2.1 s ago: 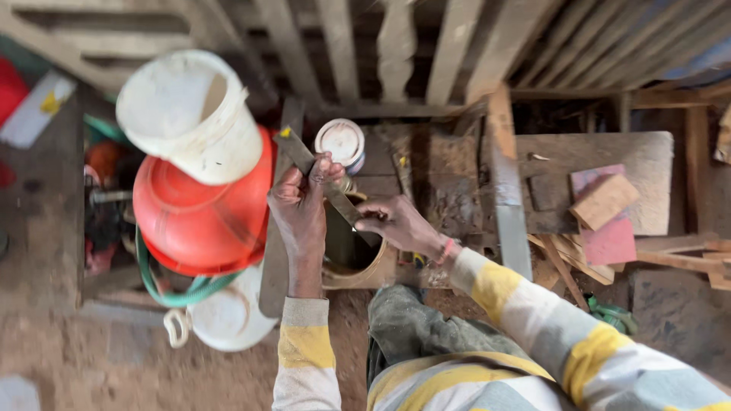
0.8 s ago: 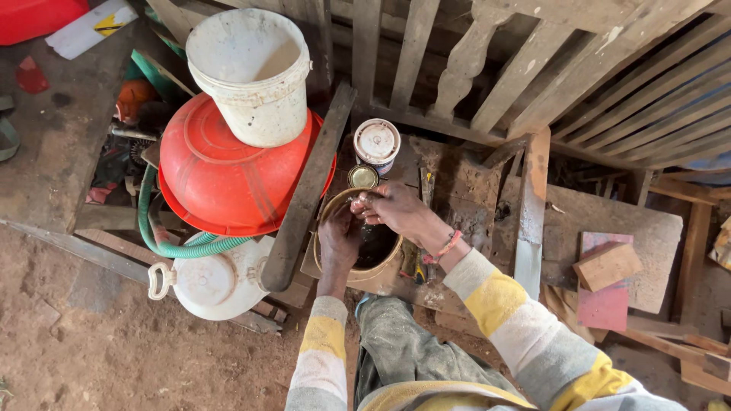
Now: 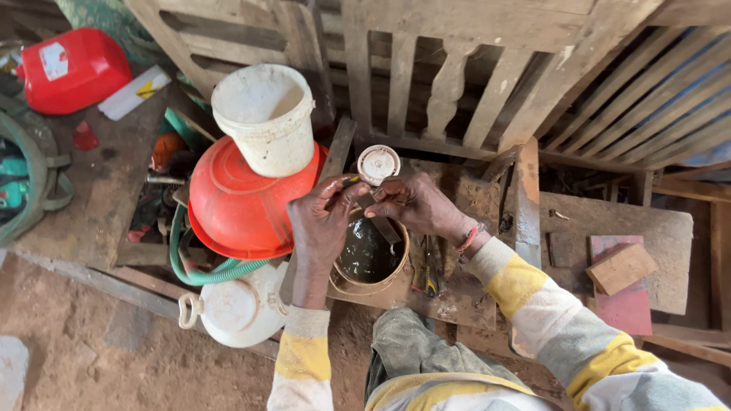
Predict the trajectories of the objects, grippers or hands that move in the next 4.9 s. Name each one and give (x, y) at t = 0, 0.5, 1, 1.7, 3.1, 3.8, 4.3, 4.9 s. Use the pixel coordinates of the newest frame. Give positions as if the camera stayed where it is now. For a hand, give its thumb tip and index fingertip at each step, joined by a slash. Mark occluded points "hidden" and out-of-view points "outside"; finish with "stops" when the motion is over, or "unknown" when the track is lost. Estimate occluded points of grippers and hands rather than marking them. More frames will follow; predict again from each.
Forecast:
long flat steel blade with one yellow-and-black side: (376, 213) (405, 202) (539, 230) (595, 279) (614, 309) (613, 316) (613, 319) (619, 293)
left hand: (360, 188)/(356, 177) (394, 169)/(391, 160) (542, 182)/(542, 170) (655, 240)/(652, 231) (588, 170)/(580, 173) (588, 178)/(577, 181) (592, 202)/(588, 202) (602, 267)/(597, 260)
right hand: (373, 215)/(378, 205) (415, 236)/(427, 225) (527, 275)/(547, 267) (558, 322)/(581, 322) (646, 366)/(605, 321) (652, 377)/(607, 342) (641, 378)/(617, 332) (625, 368)/(653, 337)

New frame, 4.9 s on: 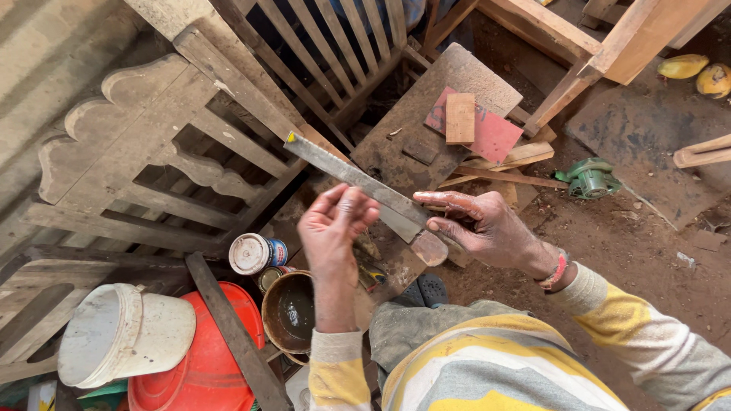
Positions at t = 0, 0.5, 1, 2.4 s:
long flat steel blade with one yellow-and-black side: (379, 193) (381, 184) (401, 197) (436, 243)
left hand: (355, 191)/(355, 187) (391, 199)/(391, 196) (377, 215)/(377, 208) (391, 223)/(396, 221)
right hand: (431, 228)/(417, 194) (432, 219)/(418, 192) (438, 230)/(425, 202) (472, 262)/(441, 236)

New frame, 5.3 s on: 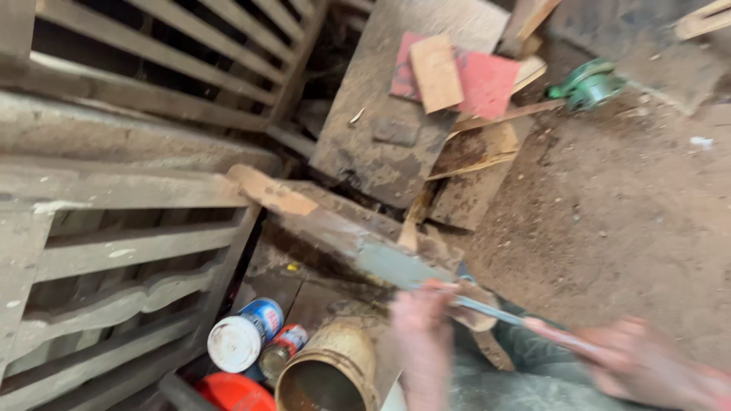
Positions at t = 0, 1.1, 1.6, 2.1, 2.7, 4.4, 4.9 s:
long flat steel blade with one yellow-and-black side: (520, 324) (462, 288) (400, 245) (371, 230) (390, 233) (489, 291) (548, 334)
left hand: (410, 279)/(426, 278) (378, 261)/(391, 261) (331, 216)/(348, 219) (308, 211)/(314, 202) (330, 215)/(336, 201) (419, 273)/(424, 262) (466, 294)/(468, 291)
right hand: (562, 349)/(519, 312) (517, 324)/(490, 299) (444, 269)/(405, 242) (401, 253)/(366, 225) (429, 255)/(393, 227) (559, 335)/(523, 298) (596, 368)/(554, 328)

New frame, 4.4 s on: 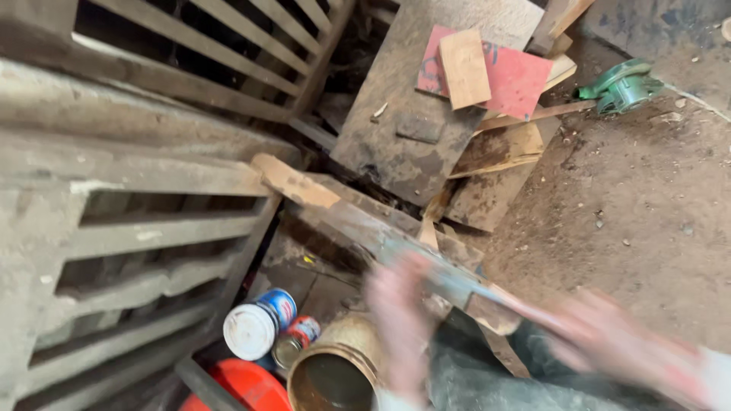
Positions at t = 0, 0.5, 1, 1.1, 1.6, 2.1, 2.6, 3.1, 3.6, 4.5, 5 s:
long flat steel blade with one yellow-and-black side: (485, 293) (542, 336) (426, 264) (521, 324) (415, 252) (376, 226) (405, 235) (504, 286) (530, 312) outside outside
left hand: (417, 273)/(422, 263) (462, 294)/(463, 290) (358, 240)/(374, 234) (442, 277)/(448, 277) (350, 229)/(366, 230) (317, 204)/(323, 196) (348, 216)/(358, 209) (414, 257)/(433, 259) (433, 269)/(439, 263) outside outside
right hand: (556, 340)/(520, 302) (591, 373)/(549, 332) (491, 297)/(450, 262) (584, 365)/(546, 328) (473, 279)/(433, 253) (410, 248)/(376, 224) (463, 265)/(426, 237) (559, 317)/(523, 285) (562, 317)/(536, 288) outside outside

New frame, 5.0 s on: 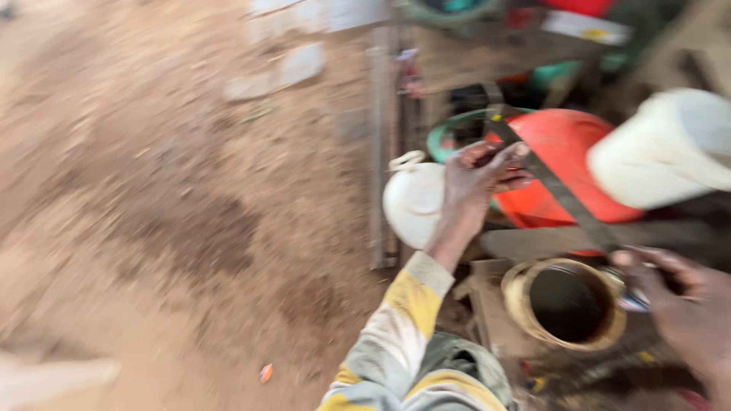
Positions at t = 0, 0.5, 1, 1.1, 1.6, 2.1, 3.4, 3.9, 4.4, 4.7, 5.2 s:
long flat steel blade with one yellow-and-black side: (574, 209) (455, 199) (413, 204) (409, 205) (401, 209) (388, 204) (364, 202) (356, 202) (345, 213) (336, 216) (347, 200)
left hand: (513, 147)/(514, 152) (389, 183)/(390, 181) (342, 201)/(342, 197) (331, 201)/(333, 200) (309, 218)/(320, 217) (286, 234)/(297, 229) (353, 208)/(352, 200) (354, 212)/(349, 192) (355, 218)/(340, 198) (349, 226)/(336, 205) (331, 215)/(326, 198)
right hand: (624, 262)/(623, 255) (508, 220)/(505, 214) (461, 219)/(461, 200) (458, 217)/(457, 201) (450, 212)/(447, 202) (439, 201)/(435, 191) (409, 200)/(409, 185) (402, 206)/(404, 197) (393, 218)/(396, 208) (380, 224)/(392, 214) (397, 205)/(402, 198)

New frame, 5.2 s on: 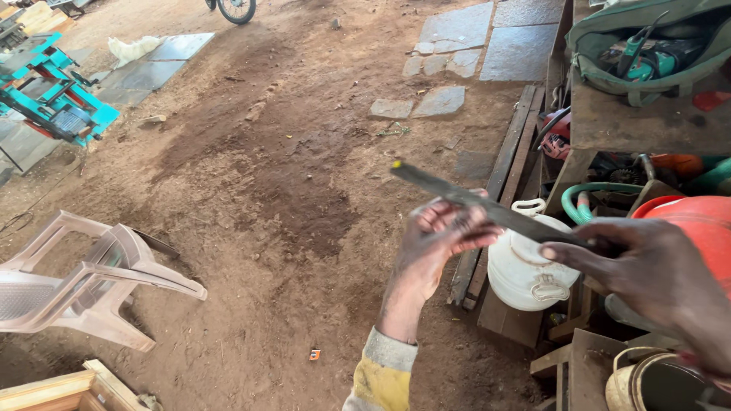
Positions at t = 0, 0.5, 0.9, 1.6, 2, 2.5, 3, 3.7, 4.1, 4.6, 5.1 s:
long flat steel blade with one yellow-and-black side: (500, 216) (532, 223) (529, 229) (531, 231) (539, 246) (577, 239) (609, 229) outside outside outside outside
left hand: (474, 213)/(479, 197) (441, 183)/(449, 187) (421, 180)/(432, 189) (407, 177)/(418, 184) (413, 174)/(428, 188) (493, 178)/(504, 176) (607, 233)/(614, 228) (726, 184)/(730, 184) outside (724, 301)/(705, 303) (663, 330)/(673, 333)
right hand: (556, 260)/(567, 260) (602, 277)/(604, 263) (614, 275)/(608, 262) (626, 291)/(603, 256) (643, 341)/(611, 276) (636, 290)/(631, 289) (653, 295)/(654, 301) outside outside outside outside

